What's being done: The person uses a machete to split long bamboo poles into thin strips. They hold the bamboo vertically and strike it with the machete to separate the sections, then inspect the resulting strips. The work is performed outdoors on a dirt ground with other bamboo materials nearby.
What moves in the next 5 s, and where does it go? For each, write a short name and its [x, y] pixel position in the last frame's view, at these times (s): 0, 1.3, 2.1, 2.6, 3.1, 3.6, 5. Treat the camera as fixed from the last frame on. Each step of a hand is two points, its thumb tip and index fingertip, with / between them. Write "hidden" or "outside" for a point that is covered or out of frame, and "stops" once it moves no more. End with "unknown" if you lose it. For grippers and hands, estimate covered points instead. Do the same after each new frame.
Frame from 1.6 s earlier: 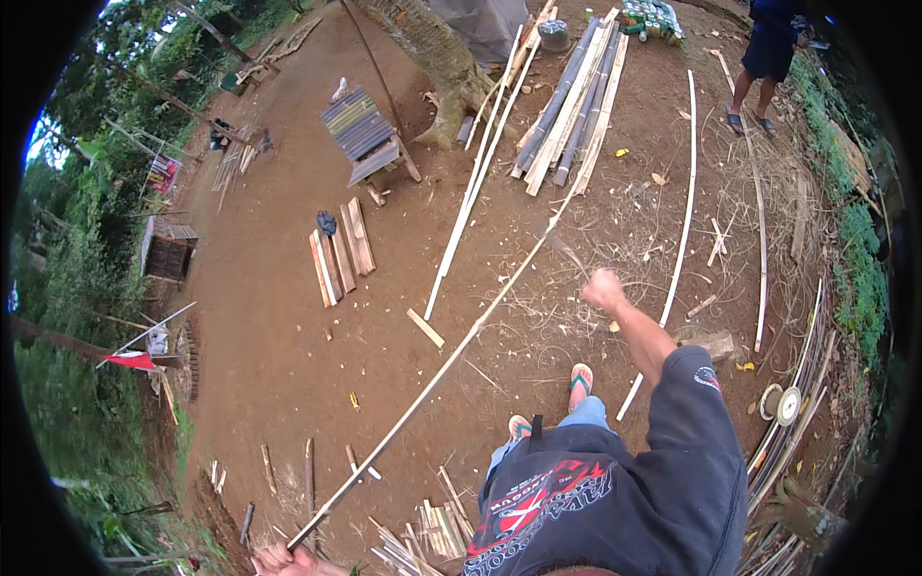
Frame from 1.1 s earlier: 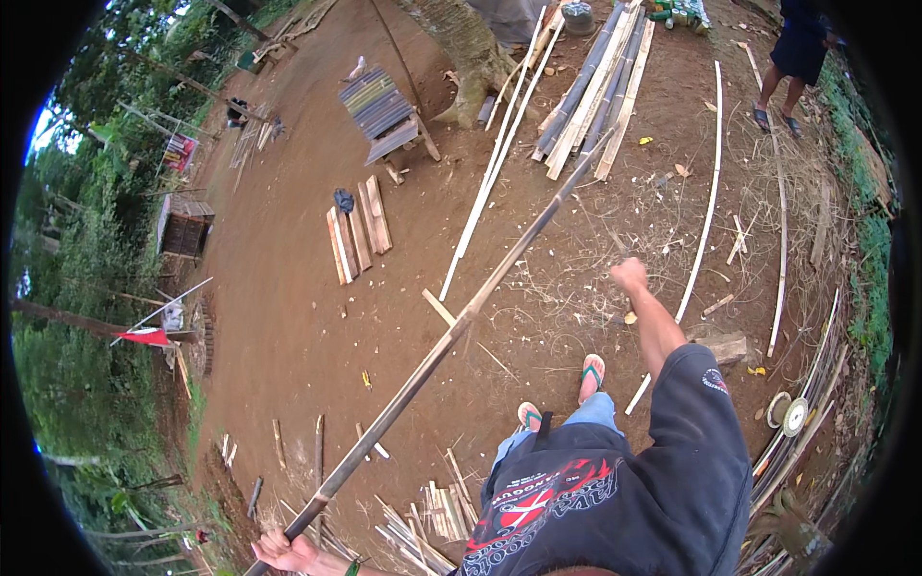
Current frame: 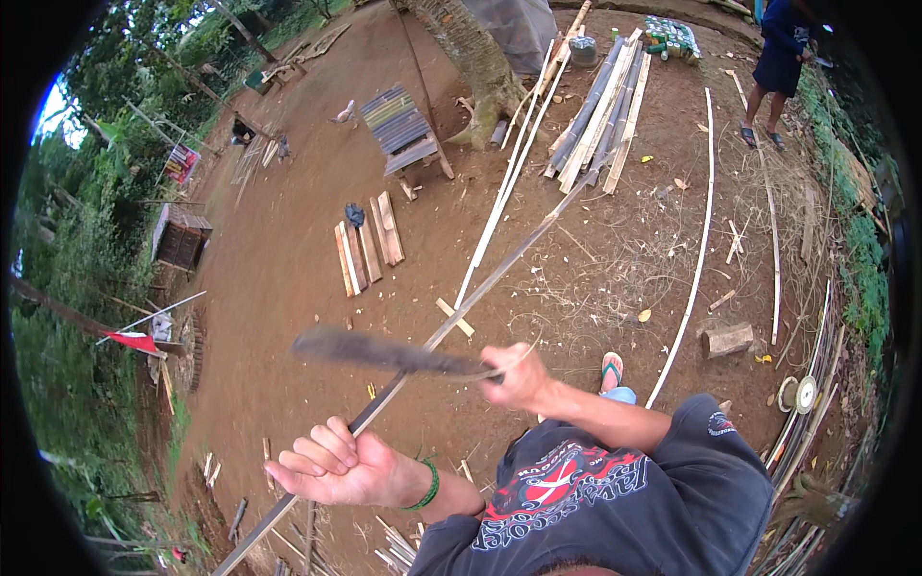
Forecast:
long bamboo strip: [411, 369] [461, 310] [475, 298] [423, 339] [427, 381] [452, 355] [478, 339]
machete: [396, 356] [573, 248] [483, 318] [586, 257] [513, 311] [575, 278] [558, 294]
left hand: [266, 467]/[318, 474] [297, 416]/[342, 442] [301, 418]/[344, 440] [292, 441]/[344, 440] [318, 457]/[382, 448] [309, 458]/[367, 461] [291, 484]/[334, 499]
right hand: [485, 371]/[491, 366] [579, 289]/[581, 291] [559, 324]/[562, 321] [605, 312]/[608, 315] [540, 351]/[549, 353] [577, 312]/[583, 314] [584, 322]/[588, 320]

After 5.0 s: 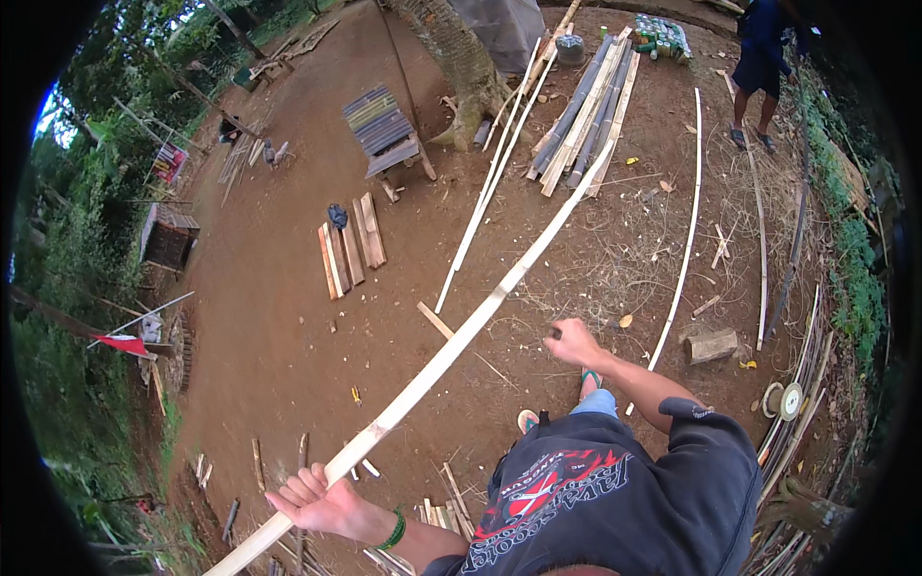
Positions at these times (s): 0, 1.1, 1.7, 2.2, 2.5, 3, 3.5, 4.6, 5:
long bamboo strip: [439, 363] [411, 410] [434, 393] [482, 350] [498, 331] [506, 323] [497, 320] [476, 298] [464, 276]
machete: [530, 310] [477, 314] [526, 324] [574, 277] [543, 298] [564, 279] [559, 279] [535, 326] [555, 305]
left hand: [263, 498]/[303, 514] [323, 539]/[291, 469] [333, 455]/[367, 461] [346, 450]/[374, 459] [347, 462]/[376, 470] [374, 448]/[396, 455] [349, 441]/[373, 454] [312, 436]/[365, 390] [292, 388]/[366, 331]
right hand: [556, 339]/[560, 336] [451, 365]/[467, 371] [551, 357]/[557, 360] [585, 312]/[590, 314] [578, 318]/[582, 318] [594, 311]/[596, 314] [583, 313]/[587, 315] [580, 357]/[586, 355] [585, 341]/[589, 345]

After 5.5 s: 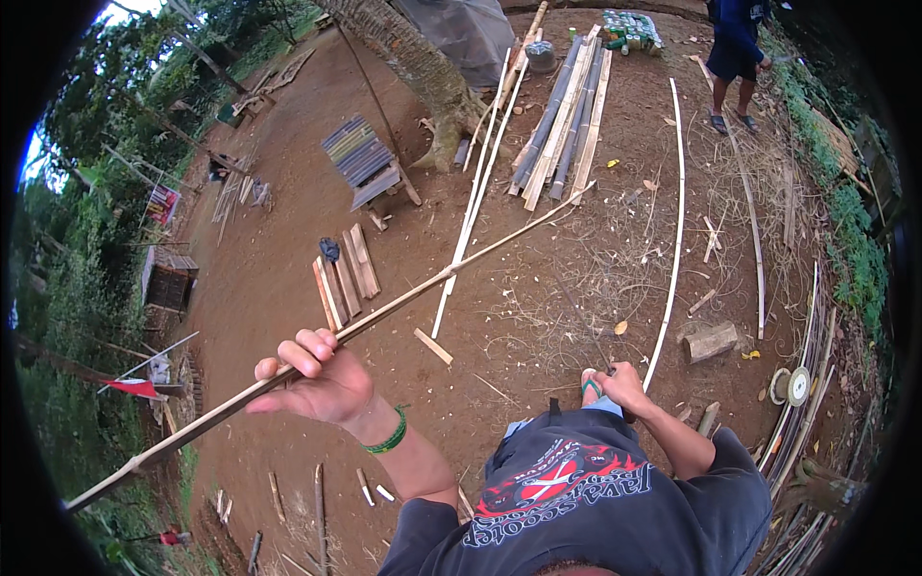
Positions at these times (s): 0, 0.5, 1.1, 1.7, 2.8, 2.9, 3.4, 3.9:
long bamboo strip: [360, 324] [374, 361] [414, 363] [433, 349] [423, 334] [407, 345] [424, 359] [450, 327]
machete: [583, 320] [373, 348] [490, 302] [484, 309] [594, 249] [574, 254] [535, 293] [580, 272]
left hand: [250, 415]/[268, 361] [277, 457]/[331, 412] [312, 486]/[364, 432] [307, 486]/[359, 434] [283, 464]/[333, 433] [290, 448]/[342, 419] [300, 478]/[347, 442] [287, 477]/[333, 448]
right hand: [598, 376]/[606, 381] [472, 390]/[491, 391] [522, 375]/[528, 377] [539, 356]/[543, 352] [600, 296]/[603, 303] [588, 305]/[592, 312] [557, 323]/[559, 326] [591, 291]/[595, 296]

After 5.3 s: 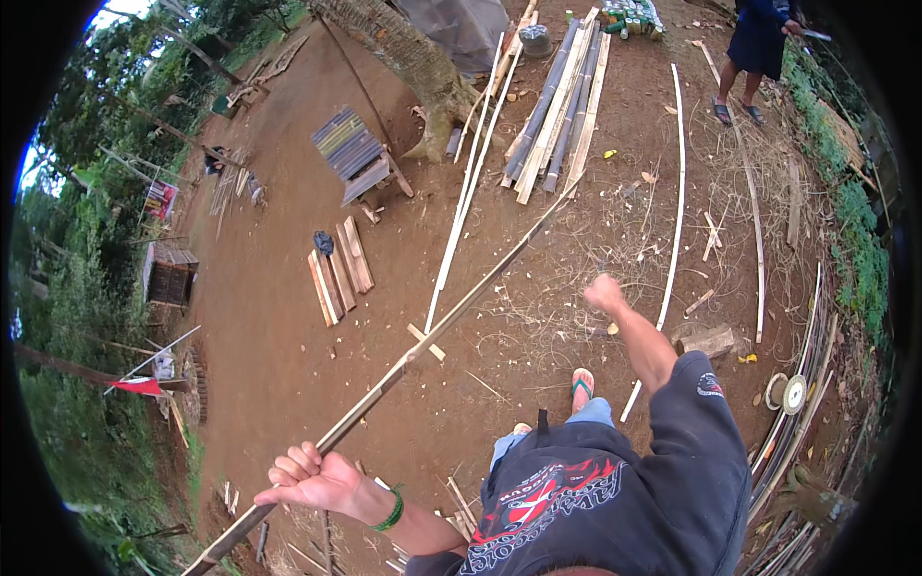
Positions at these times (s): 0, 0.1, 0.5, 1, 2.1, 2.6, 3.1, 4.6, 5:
long bamboo strip: [403, 363] [390, 386] [346, 393] [314, 452] [372, 406] [397, 384] [406, 361] [394, 380] [391, 392]
machete: hidden hidden [668, 363] [491, 376] [497, 309] [573, 267] [498, 275] [547, 293] [416, 340]
left hand: [259, 500]/[302, 487] [257, 511]/[297, 498] [253, 496]/[275, 465] [273, 503]/[288, 461] [271, 525]/[293, 490] [264, 529]/[288, 495] [261, 536]/[286, 501] [268, 527]/[268, 484] [256, 531]/[297, 502]
right hand: [591, 296]/[594, 296] [635, 303]/[639, 302] [666, 390]/[672, 392] [512, 417]/[521, 417] [514, 354]/[520, 355] [563, 306]/[569, 307] [530, 317]/[535, 317] [562, 336]/[567, 343] [475, 389]/[484, 388]

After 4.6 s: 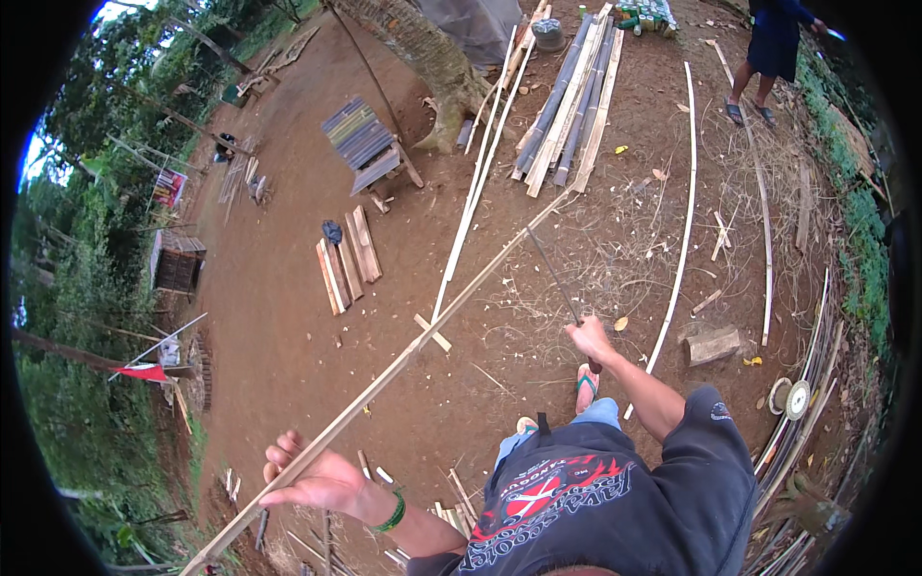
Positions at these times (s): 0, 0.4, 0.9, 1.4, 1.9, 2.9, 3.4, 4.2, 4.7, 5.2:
long bamboo strip: [399, 363] [396, 375] [400, 372] [422, 343] [420, 341] [395, 384] [356, 444] [353, 494] [386, 447] [413, 389]
machete: [558, 284] [424, 324] [438, 338] [556, 271] [555, 270] [487, 328] [522, 317] [461, 342] [426, 314] [396, 337]
left hand: [261, 508]/[264, 464] [248, 512]/[292, 484] [243, 511]/[291, 488] [243, 500]/[290, 482] [230, 488]/[273, 471] [267, 486]/[300, 475] [284, 493]/[313, 487] [315, 516]/[321, 514] [353, 503]/[337, 508] [421, 429]/[420, 408]
right hand: [570, 329]/[575, 335] [481, 376]/[490, 376] [498, 369]/[503, 364] [566, 302]/[572, 305] [556, 300]/[561, 302] [539, 347]/[542, 343] [525, 357]/[532, 367] [445, 367]/[454, 370] [421, 353]/[430, 356] [407, 398]/[417, 396]

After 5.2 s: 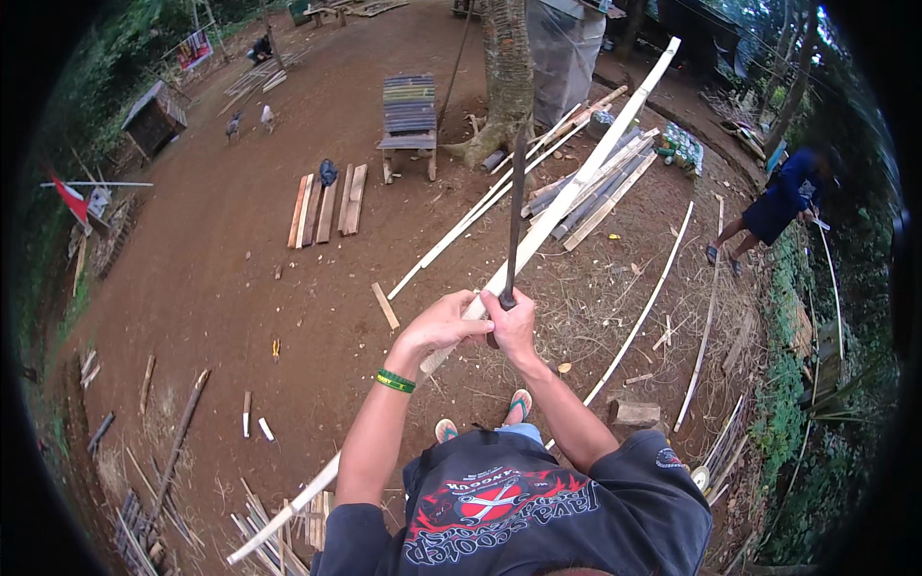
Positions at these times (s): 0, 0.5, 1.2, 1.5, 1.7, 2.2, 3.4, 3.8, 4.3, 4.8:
long bamboo strip: [497, 285] [533, 259] [517, 232] [523, 232] [527, 246] [526, 239] [525, 269] [522, 252] [534, 248] [542, 282]
machete: [514, 230] [513, 276] [494, 320] [514, 232] [592, 169] [636, 154] [469, 351] [482, 322] [578, 186] [592, 208]
left hand: [491, 326]/[486, 311] [489, 349]/[476, 337] [474, 359]/[464, 349] [459, 384]/[449, 374] [433, 421]/[424, 409] [414, 430]/[413, 430] [457, 434]/[442, 430] [442, 443]/[427, 438] [426, 466]/[421, 455] [443, 470]/[426, 461]
right hand: [487, 292]/[488, 298] [561, 299]/[569, 300] [554, 291]/[564, 293] [570, 263]/[576, 266] [628, 216]/[628, 220] [632, 212]/[633, 216] [536, 340]/[541, 338] [558, 306]/[561, 307] [624, 230]/[624, 234] [581, 250]/[569, 259]

